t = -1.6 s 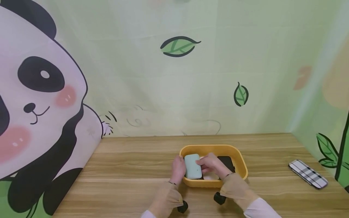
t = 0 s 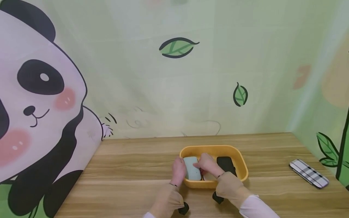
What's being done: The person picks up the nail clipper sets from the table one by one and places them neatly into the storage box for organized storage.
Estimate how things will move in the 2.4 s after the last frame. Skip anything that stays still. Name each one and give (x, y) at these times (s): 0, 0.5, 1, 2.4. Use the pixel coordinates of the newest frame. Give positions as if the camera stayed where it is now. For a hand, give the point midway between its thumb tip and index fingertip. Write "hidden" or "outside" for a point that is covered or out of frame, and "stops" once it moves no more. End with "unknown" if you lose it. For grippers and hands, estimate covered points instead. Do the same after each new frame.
left hand: (180, 154) (180, 154) (177, 148) (225, 148)
right hand: (192, 162) (192, 162) (200, 157) (243, 143)

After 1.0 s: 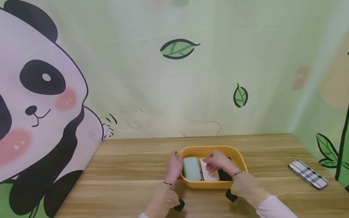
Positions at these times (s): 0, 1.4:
left hand: (177, 149) (225, 149)
right hand: (200, 158) (243, 143)

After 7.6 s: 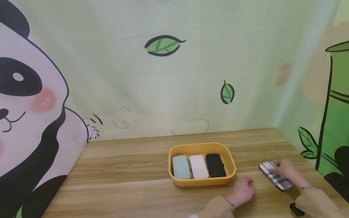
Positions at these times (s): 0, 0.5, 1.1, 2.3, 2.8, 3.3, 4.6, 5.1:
plaid nail clipper case: hidden (271, 178) (265, 179) (260, 184) (261, 181) (262, 180) (257, 174) (251, 170)
left hand: (245, 179) (246, 180) (247, 180) (246, 180) (247, 178) (251, 177) (247, 170) (240, 166)

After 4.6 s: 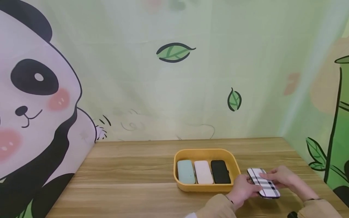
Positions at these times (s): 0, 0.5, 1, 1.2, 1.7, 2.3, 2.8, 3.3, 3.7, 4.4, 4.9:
plaid nail clipper case: (263, 183) (257, 178) (246, 171) (241, 169) (231, 166) (223, 165) (218, 165) (213, 165) (211, 163) (208, 165) (207, 166)
left hand: (252, 178) (246, 173) (234, 168) (230, 165) (222, 162) (214, 160) (209, 161) (204, 161) (199, 157) (181, 149) (176, 150)
right hand: (253, 170) (249, 167) (238, 161) (234, 160) (224, 157) (217, 156) (213, 156) (208, 156) (206, 155) (203, 156) (203, 157)

